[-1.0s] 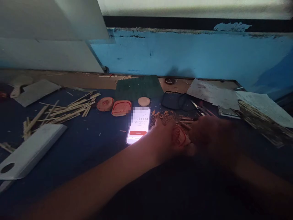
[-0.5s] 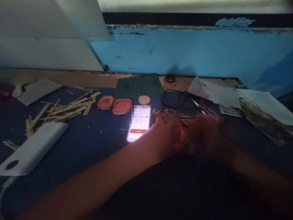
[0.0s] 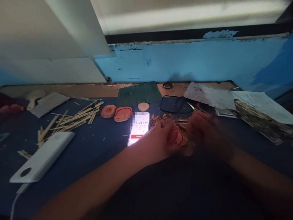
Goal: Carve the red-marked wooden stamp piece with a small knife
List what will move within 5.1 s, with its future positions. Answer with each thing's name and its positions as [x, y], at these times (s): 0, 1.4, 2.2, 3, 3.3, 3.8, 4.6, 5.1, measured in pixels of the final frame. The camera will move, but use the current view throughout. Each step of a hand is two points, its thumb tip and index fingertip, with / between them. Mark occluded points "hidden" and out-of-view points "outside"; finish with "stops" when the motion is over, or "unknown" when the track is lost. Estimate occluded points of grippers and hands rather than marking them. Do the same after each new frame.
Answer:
red-marked wooden stamp piece: [175, 137] [187, 135] [180, 130] [177, 135] [179, 137] [180, 137] [181, 138] [179, 136]
small wooden-handled carving knife: [184, 129] hidden hidden [195, 140] [186, 131] [190, 122] [190, 145] [185, 137]
left hand: [186, 150]/[177, 126] [194, 156]/[196, 149] [189, 145]/[190, 143] [184, 150]/[178, 123] [186, 150]/[180, 123] [188, 148]/[179, 128] [187, 150]/[182, 139] [185, 151]/[181, 145]
right hand: [189, 116]/[196, 132] [190, 124]/[188, 108] [189, 129]/[185, 119] [200, 127]/[201, 126] [187, 129]/[192, 119] [179, 114]/[177, 110] [197, 115]/[183, 122] [187, 126]/[192, 143]

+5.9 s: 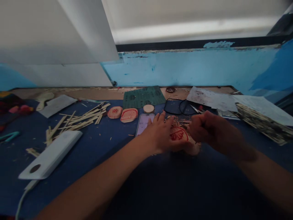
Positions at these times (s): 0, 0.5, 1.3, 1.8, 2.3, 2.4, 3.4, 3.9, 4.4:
red-marked wooden stamp piece: [179, 136] [186, 138] [185, 135] [186, 137] stops
left hand: [191, 146]/[173, 116] [190, 147]/[187, 138] [191, 148]/[189, 145] unknown
right hand: [206, 107]/[205, 135] [205, 111]/[217, 136] [193, 117]/[205, 140] [193, 118]/[204, 139] [194, 117]/[208, 137] [194, 116]/[209, 136] [196, 117]/[214, 136] [193, 118]/[210, 138] [193, 119]/[208, 138]

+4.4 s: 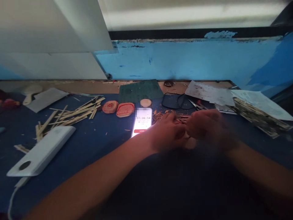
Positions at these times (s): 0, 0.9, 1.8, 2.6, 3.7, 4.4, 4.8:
red-marked wooden stamp piece: [186, 131] [185, 131] [182, 130] [181, 129] stops
right hand: [193, 112]/[207, 131] [192, 112]/[206, 130] [194, 113]/[208, 133] [189, 114]/[203, 132] [187, 116]/[199, 136] [185, 106]/[194, 121] [184, 109]/[187, 107]

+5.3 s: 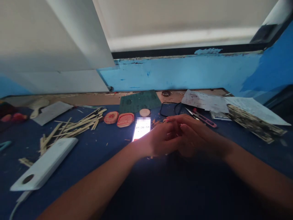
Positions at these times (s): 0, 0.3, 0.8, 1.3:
red-marked wooden stamp piece: [171, 137] [169, 144] [177, 144] [180, 144]
small wooden-handled carving knife: [177, 124] [168, 119] [169, 139] [175, 134]
left hand: [189, 142]/[184, 145] [177, 124]/[179, 123] [169, 114]/[164, 134] [184, 97]/[173, 118]
right hand: [180, 128]/[168, 124] [177, 139]/[166, 128] [172, 149]/[170, 142] [175, 145]/[179, 144]

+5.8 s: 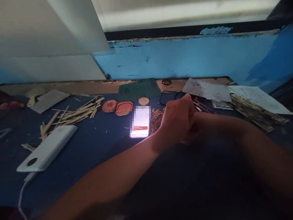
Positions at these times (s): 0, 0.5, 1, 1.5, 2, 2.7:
red-marked wooden stamp piece: hidden hidden [192, 126] [193, 125] [183, 117] [182, 125]
small wooden-handled carving knife: hidden hidden [187, 116] [201, 118] hidden hidden
left hand: [194, 90]/[186, 119] [192, 90]/[188, 117] [185, 88]/[204, 107] [198, 124]/[190, 124] [188, 124]/[181, 117] [184, 119]/[178, 113]

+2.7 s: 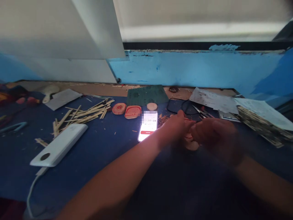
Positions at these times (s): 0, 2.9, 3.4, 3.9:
right hand: [206, 119]/[217, 140] [194, 123]/[191, 123] [195, 121]/[192, 122] [195, 118]/[195, 116]

